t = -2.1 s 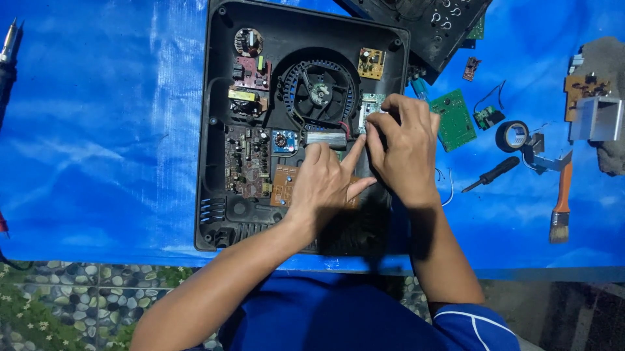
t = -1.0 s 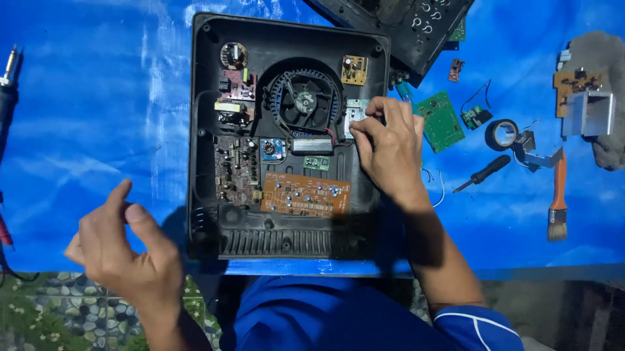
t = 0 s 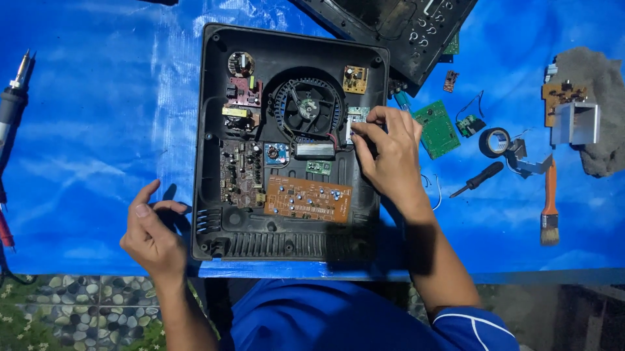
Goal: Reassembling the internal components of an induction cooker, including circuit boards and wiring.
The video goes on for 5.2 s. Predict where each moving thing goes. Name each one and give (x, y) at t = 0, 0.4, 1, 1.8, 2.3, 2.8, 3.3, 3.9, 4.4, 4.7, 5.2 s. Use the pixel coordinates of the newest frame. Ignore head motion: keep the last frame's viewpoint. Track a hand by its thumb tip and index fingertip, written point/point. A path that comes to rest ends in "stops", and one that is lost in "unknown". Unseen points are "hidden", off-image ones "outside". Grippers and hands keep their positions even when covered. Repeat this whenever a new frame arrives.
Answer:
left hand: (135, 204)/(157, 179) (134, 203)/(159, 181) (134, 205)/(160, 182) (139, 200)/(170, 184) (143, 200)/(172, 185) stops
right hand: (354, 135)/(354, 130) (355, 133)/(355, 130) (371, 124)/(367, 120) (353, 178)/(354, 167) (314, 211)/(322, 178) (323, 218)/(321, 184) (324, 219)/(320, 184) (322, 195)/(322, 173) (322, 197)/(323, 177) stops

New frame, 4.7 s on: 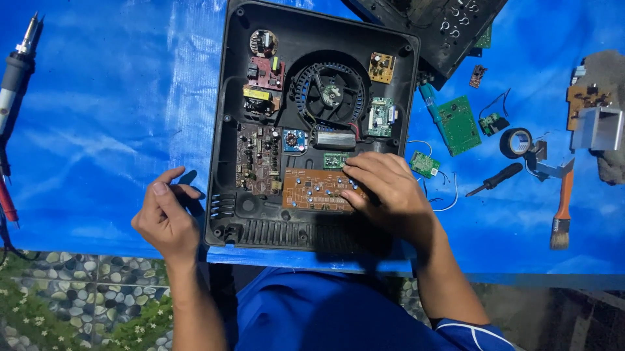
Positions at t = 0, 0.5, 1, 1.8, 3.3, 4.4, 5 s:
tiny reddish-brown circuit board: (478, 76) (478, 76) (478, 76) (478, 76) (498, 69) (368, 157) (370, 159)
left hand: (152, 183)/(183, 167) (154, 183)/(183, 168) (154, 181)/(184, 166) (157, 176)/(177, 163) stops
right hand: (341, 191)/(345, 169) (337, 189)/(341, 167) (334, 189)/(338, 167) (417, 161)/(426, 139) (488, 77)/(507, 55) (376, 161)/(373, 143) (375, 159)/(371, 147)

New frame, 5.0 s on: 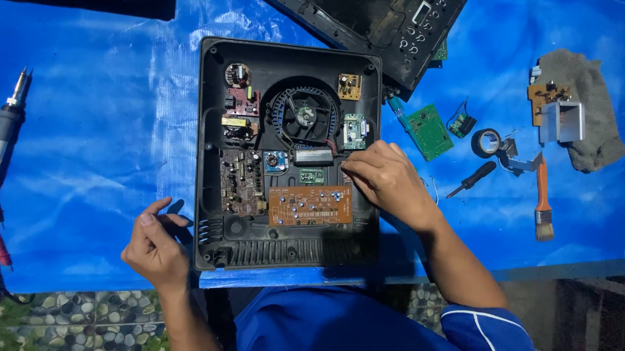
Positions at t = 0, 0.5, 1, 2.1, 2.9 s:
right hand: (352, 175)/(346, 164) (353, 177)/(346, 165) (355, 178)/(348, 166) (354, 172)/(349, 169) (324, 191)/(322, 182)

